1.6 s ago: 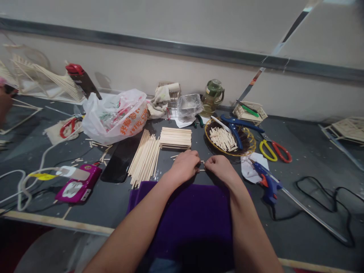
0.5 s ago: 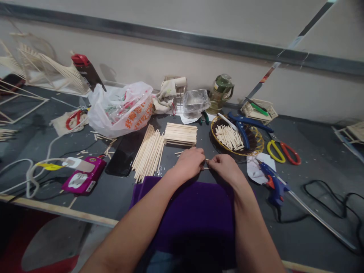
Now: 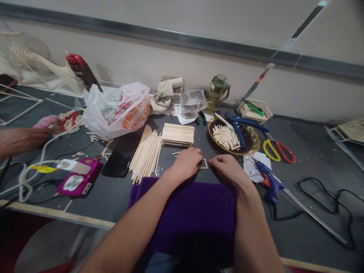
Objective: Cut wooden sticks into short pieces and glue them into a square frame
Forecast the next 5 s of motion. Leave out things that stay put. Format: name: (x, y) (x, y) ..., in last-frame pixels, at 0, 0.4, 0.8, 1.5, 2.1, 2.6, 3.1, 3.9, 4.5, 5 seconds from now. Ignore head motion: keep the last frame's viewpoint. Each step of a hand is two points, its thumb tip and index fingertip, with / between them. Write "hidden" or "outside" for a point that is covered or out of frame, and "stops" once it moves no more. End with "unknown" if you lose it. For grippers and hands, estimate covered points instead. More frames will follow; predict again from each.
small rectangular wooden stick frame: (202, 164) (202, 165) (202, 165) (203, 164) (203, 164) (203, 164) (200, 164) (198, 166) (195, 165) (198, 165)
left hand: (201, 167)/(200, 165) (201, 167)/(200, 164) (201, 167)/(200, 164) (201, 167)/(201, 164) (201, 167)/(201, 164) (201, 167)/(201, 164) (200, 158)/(202, 158) (182, 163)/(187, 163) (182, 164)/(187, 163) (192, 162)/(186, 163)
right hand: (209, 161)/(215, 168) (206, 163)/(212, 170) (206, 162)/(211, 170) (207, 162)/(213, 170) (208, 164)/(211, 168) (209, 161)/(213, 167) (217, 153)/(215, 157) (210, 158)/(206, 154) (195, 171)/(192, 161) (226, 146)/(225, 152)

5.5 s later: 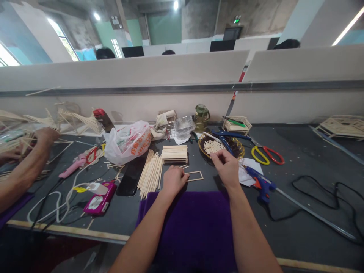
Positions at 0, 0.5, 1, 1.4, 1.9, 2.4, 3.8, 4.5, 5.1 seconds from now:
blue hot glue gun: (263, 184) (263, 184) (263, 184) (263, 184) (263, 184) (254, 175) (250, 147) (217, 153) (215, 153)
short wooden stick piece: hidden hidden hidden hidden hidden (188, 154) (184, 153) stops
left hand: (188, 175)/(184, 178) (184, 176)/(182, 179) (183, 176)/(183, 178) (187, 160)/(187, 161) (191, 152)/(190, 151) (192, 155)/(191, 153) (187, 152)/(188, 151) stops
right hand: (212, 155)/(214, 160) (212, 155)/(213, 160) (228, 150)/(228, 156) (231, 150)/(231, 157) (235, 149)/(232, 156) (259, 157)/(267, 157) (239, 158)/(240, 155) (205, 160)/(207, 165) (206, 160)/(208, 164)

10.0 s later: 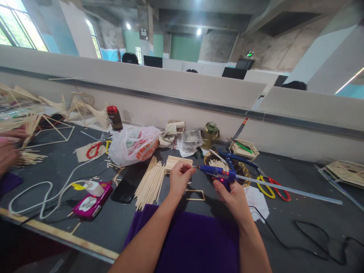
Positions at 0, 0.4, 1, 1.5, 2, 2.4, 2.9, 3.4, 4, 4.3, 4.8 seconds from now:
short wooden stick piece: (193, 167) (194, 167) (193, 167) (194, 167) (194, 167) (192, 166) (188, 162) (188, 165) stops
left hand: (195, 169)/(192, 169) (195, 169)/(192, 170) (195, 169)/(192, 169) (195, 169)/(191, 170) (195, 169)/(191, 169) (195, 168)/(192, 166) (187, 163)/(187, 162) (187, 164)/(188, 165) (186, 164)/(186, 167) stops
right hand: (215, 181)/(215, 184) (215, 182)/(215, 183) (215, 182)/(215, 182) (214, 182)/(214, 181) (214, 182)/(215, 185) (219, 180)/(215, 182) (214, 181)/(210, 184) (210, 181)/(208, 184) (208, 181)/(209, 182) stops

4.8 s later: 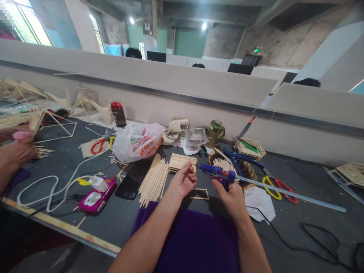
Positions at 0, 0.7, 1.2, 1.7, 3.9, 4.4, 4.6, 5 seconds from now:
blue hot glue gun: (222, 174) (222, 174) (221, 173) (221, 174) (290, 205) (283, 221) (285, 224) (285, 224)
short wooden stick piece: (192, 164) (192, 164) (192, 164) (192, 164) hidden (202, 170) stops
right hand: (214, 181)/(214, 179) (214, 181)/(213, 180) (214, 181)/(213, 181) (214, 182)/(213, 182) (277, 206)/(279, 217) (279, 217)/(288, 235) (247, 191)/(246, 195) (209, 174)/(206, 176)

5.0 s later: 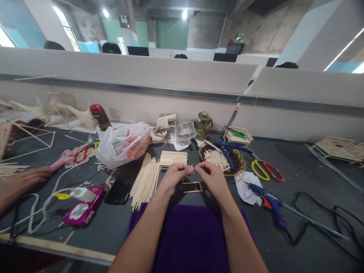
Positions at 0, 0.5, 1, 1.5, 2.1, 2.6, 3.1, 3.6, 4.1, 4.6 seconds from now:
small rectangular wooden stick frame: (192, 187) (192, 187) (192, 187) (191, 188) (187, 191) (187, 192) stops
short wooden stick piece: (192, 168) (194, 170) (196, 170) (192, 183) (186, 189) stops
left hand: (195, 169)/(194, 172) (198, 173)/(195, 174) (199, 176)/(197, 173) (186, 189)/(187, 179) (187, 197)/(184, 188) stops
right hand: (197, 168)/(196, 170) (197, 171)/(195, 173) (198, 172)/(197, 175) (193, 180)/(193, 185) (189, 187)/(189, 191) (188, 188)/(189, 193) stops

